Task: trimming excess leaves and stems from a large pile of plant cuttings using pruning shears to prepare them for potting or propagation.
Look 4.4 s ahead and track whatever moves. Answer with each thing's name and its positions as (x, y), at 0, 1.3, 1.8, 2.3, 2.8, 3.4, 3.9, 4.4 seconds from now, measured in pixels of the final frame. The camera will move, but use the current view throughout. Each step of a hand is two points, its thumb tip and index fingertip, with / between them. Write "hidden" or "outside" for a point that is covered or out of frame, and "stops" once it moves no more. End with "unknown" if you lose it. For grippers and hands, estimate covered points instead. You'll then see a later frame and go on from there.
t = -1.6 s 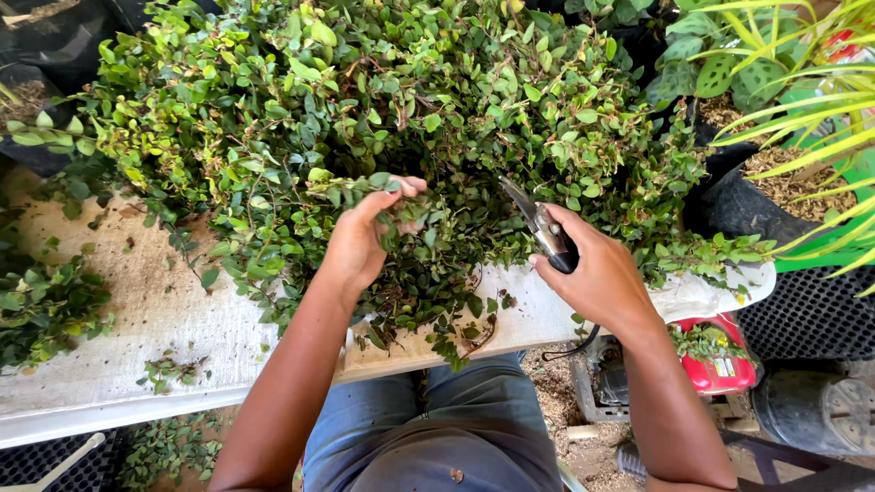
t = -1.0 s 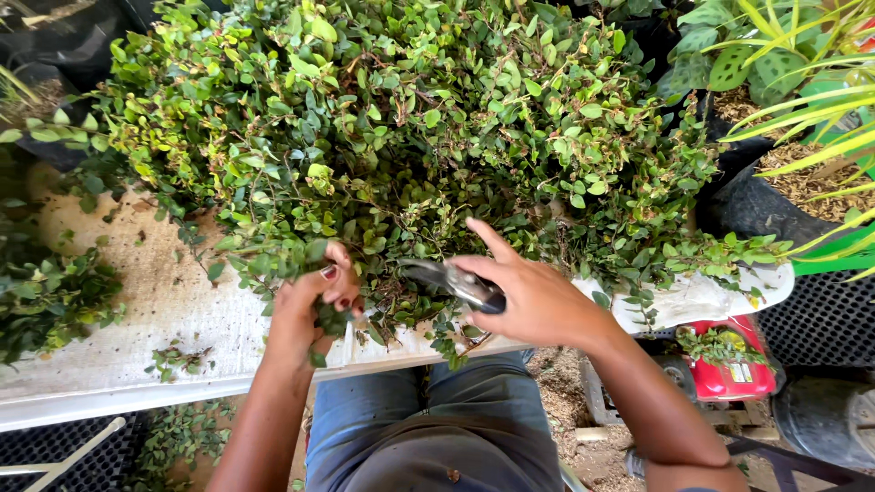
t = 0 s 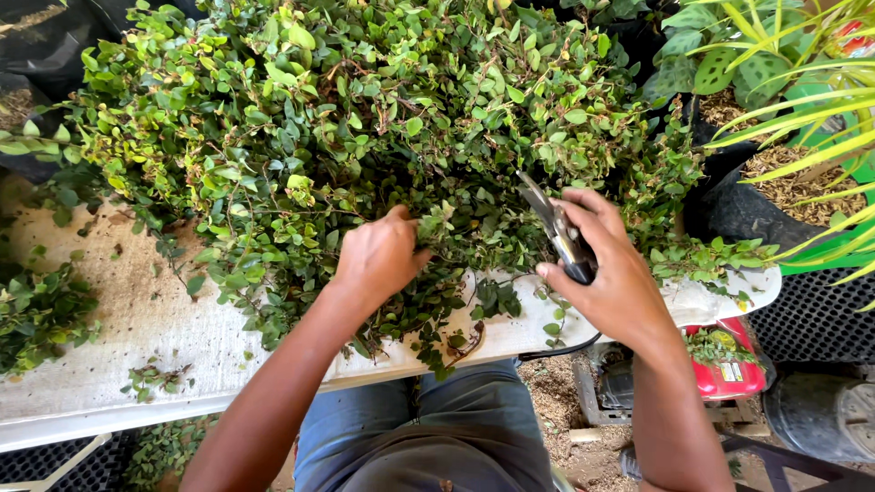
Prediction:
black-handled pruning shears: (562, 236) (550, 235) (552, 240) (556, 240) (556, 239) (526, 243) (498, 215) (494, 210)
small bunch of leafy sprigs: hidden (386, 215) (400, 183) (413, 157) (404, 140) (351, 161) (403, 198) (394, 203)
left hand: (432, 263)/(409, 247) (423, 215)/(418, 215) (460, 246)/(434, 230) (413, 195)/(387, 198) (427, 176)/(402, 195) (378, 187)/(390, 167) (428, 219)/(433, 199) (428, 219)/(435, 203)
right hand: (540, 271)/(552, 204) (525, 250)/(537, 195) (537, 260)/(530, 204) (543, 261)/(538, 204) (543, 263)/(535, 205) (507, 279)/(501, 204) (477, 244)/(468, 180) (484, 246)/(464, 177)

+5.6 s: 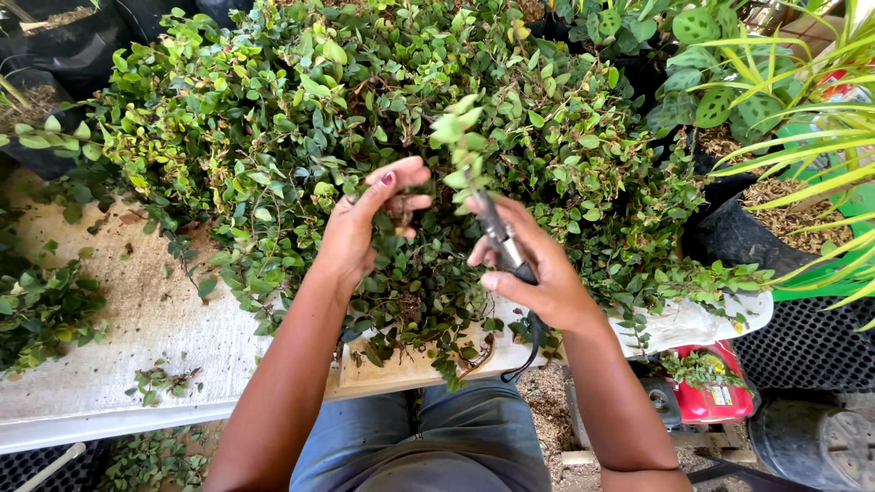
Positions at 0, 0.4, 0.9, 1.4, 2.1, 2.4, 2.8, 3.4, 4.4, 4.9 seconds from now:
black-handled pruning shears: (503, 246) (464, 251) (473, 263) (597, 237) (575, 248) (582, 249) (583, 249) (582, 254) stops
small bunch of leafy sprigs: (383, 205) (383, 197) (374, 206) (387, 163) (401, 153) (400, 175) (410, 271) (378, 250) (417, 40) (494, 203)
large tangled pile of leafy cuttings: (407, 148) (407, 148) (407, 148) (407, 148) (407, 148) (429, 140) (416, 150) (417, 158) (425, 153) (427, 159)
left hand: (393, 175)/(418, 164) (382, 175)/(397, 198) (377, 185)/(385, 212) (420, 185)/(427, 171) (434, 170)/(420, 164) (419, 188)/(415, 188) (424, 275)/(420, 270) (407, 247)/(405, 243) (455, 48)/(430, 75) (481, 217)/(466, 210)
right hand: (485, 280)/(475, 203) (452, 292)/(438, 219) (475, 302)/(441, 241) (582, 259)/(575, 204) (560, 277)/(552, 217) stops

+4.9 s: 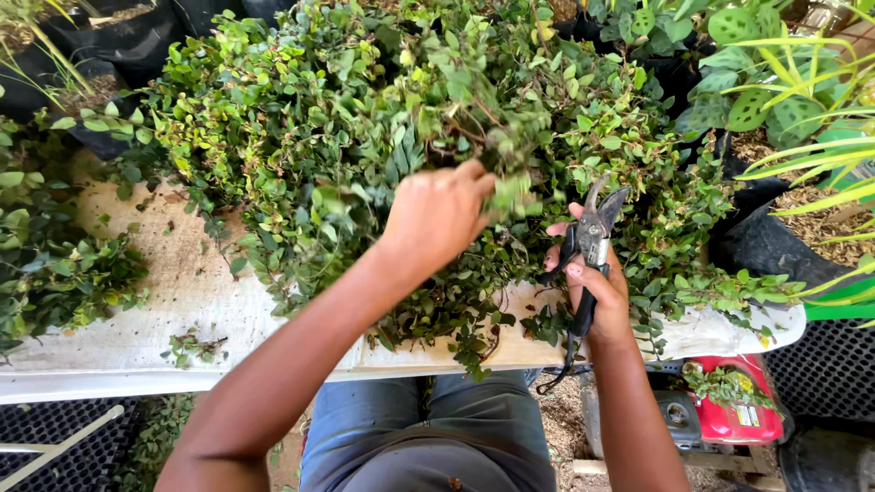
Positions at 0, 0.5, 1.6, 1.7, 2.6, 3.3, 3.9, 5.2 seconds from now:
black-handled pruning shears: (589, 246) (459, 193) (490, 161) (504, 165) (453, 150) (452, 172) (505, 233) (483, 290)
small bunch of leafy sprigs: (506, 191) (381, 317) (231, 166) (245, 150) (400, 190) (334, 204) (145, 236) (324, 243)
large tangled pile of leafy cuttings: (444, 148) (429, 147) (452, 142) (453, 142) (459, 149) (471, 149) (471, 160) (471, 160)
left hand: (492, 205)/(478, 198) (410, 326)/(415, 311) (287, 181)/(248, 183) (302, 176)/(252, 171) (424, 222)/(427, 191) (369, 224)/(370, 238) (206, 247)/(207, 268) (327, 221)/(373, 241)
right hand: (570, 268)/(573, 210) (447, 215)/(444, 139) (515, 189)/(492, 143) (520, 201)/(497, 145) (430, 176)/(445, 99) (460, 208)/(449, 156) (498, 256)/(487, 189) (474, 330)/(448, 264)

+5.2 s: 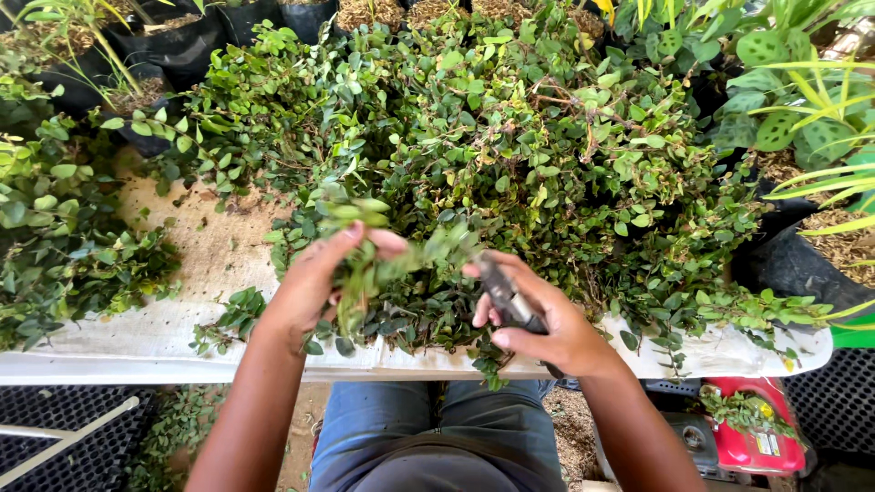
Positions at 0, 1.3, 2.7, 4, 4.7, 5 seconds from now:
black-handled pruning shears: (507, 298) (502, 344) (509, 308) (506, 312) (492, 311) (507, 296)
small bunch of leafy sprigs: (355, 246) (404, 250) (387, 207) (407, 211) (425, 225) (402, 217)
left hand: (360, 224)/(401, 245) (433, 269)/(434, 283) (435, 220)/(449, 211) (459, 209)/(461, 197) (474, 230)/(475, 216) (440, 229)/(448, 229)
right hand: (497, 336)/(473, 270) (490, 382)/(459, 308) (510, 340)/(506, 271) (510, 343)/(504, 280) (496, 336)/(487, 277) (522, 323)/(512, 273)

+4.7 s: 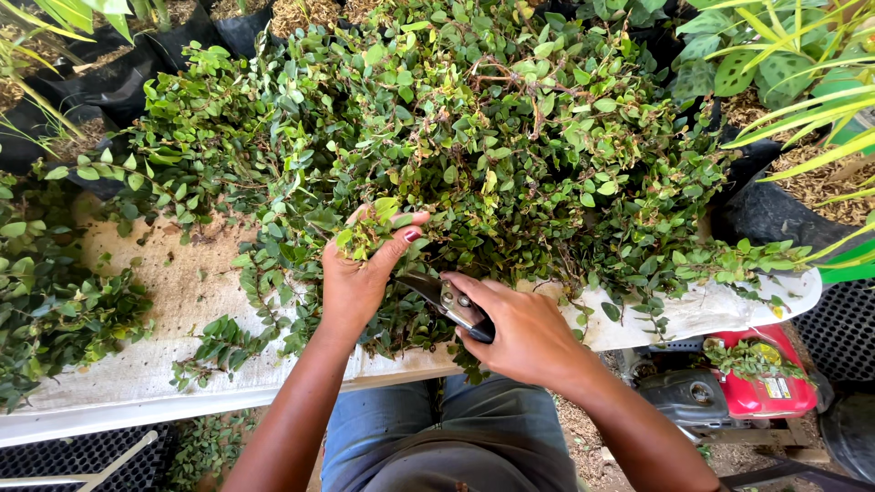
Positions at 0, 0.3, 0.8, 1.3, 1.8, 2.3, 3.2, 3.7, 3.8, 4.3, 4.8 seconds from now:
black-handled pruning shears: (457, 305) (473, 287) (519, 288) (545, 330) (553, 338) (431, 294) (507, 231) (429, 262) (433, 246) (501, 259) (511, 303)
small bunch of leafy sprigs: (369, 230) (346, 225) (25, 348) (187, 353) (240, 299) (229, 250) (331, 209) (303, 170) (231, 160) (262, 313) (415, 349)
left hand: (421, 227)/(421, 213) (386, 231)/(397, 230) (98, 331)/(93, 302) (223, 357)/(230, 354) (284, 308)/(258, 318) (251, 239)/(276, 260) (358, 227)/(342, 219) (342, 184)/(333, 185) (296, 166)/(287, 156) (265, 290)/(316, 271) (416, 354)/(427, 316)
right hand: (463, 329)/(448, 270) (491, 312)/(475, 262) (510, 317)/(511, 259) (527, 363)/(532, 292) (532, 359)/(533, 296) (440, 327)/(403, 275) (525, 263)/(509, 218) (453, 291)/(418, 247) (458, 274)/(427, 231) (496, 292)/(477, 226) (508, 346)/(475, 287)

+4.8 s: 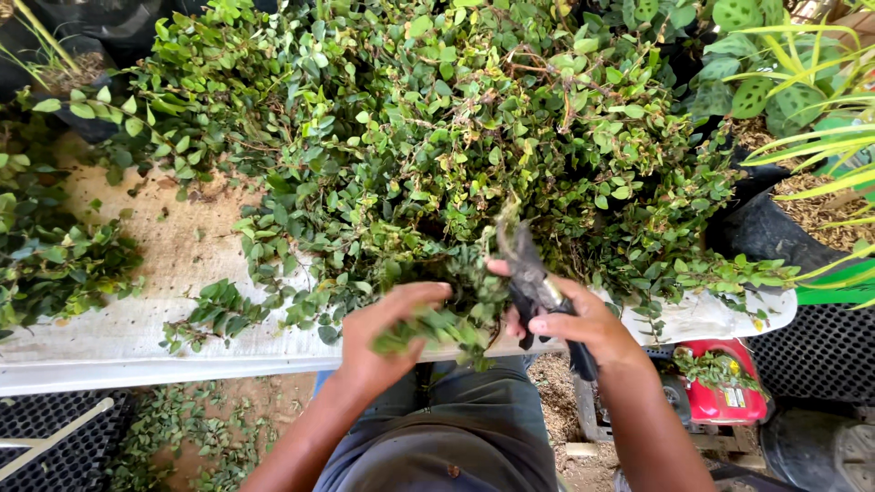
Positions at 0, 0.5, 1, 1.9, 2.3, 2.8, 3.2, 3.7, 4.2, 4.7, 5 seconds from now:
black-handled pruning shears: (535, 290) (542, 319) (551, 290) (532, 283) (560, 306) (533, 287) (561, 278) (547, 280) (547, 260) (560, 290) (537, 259)
small bunch of leafy sprigs: (431, 328) (411, 232) (421, 209) (429, 213) (406, 198) (412, 218) (449, 236) (466, 227) (479, 196) (405, 173) (409, 184)
left hand: (429, 333)/(448, 295) (436, 258)/(449, 270) (442, 231)/(442, 233) (452, 236)/(445, 240) (437, 230)/(430, 241) (437, 205)/(463, 233) (476, 268)/(464, 261) (506, 259)/(503, 228) (517, 225)/(515, 205) (439, 193)/(457, 212) (434, 187)/(456, 221)
right hand: (532, 331)/(497, 272) (542, 363)/(499, 300) (545, 334)/(516, 261) (519, 325)/(497, 248) (537, 333)/(532, 256) (512, 326)/(507, 247) (567, 330)/(524, 260) (544, 318)/(526, 245) (538, 302)/(531, 223) (546, 325)/(538, 251) (539, 304)/(494, 224)

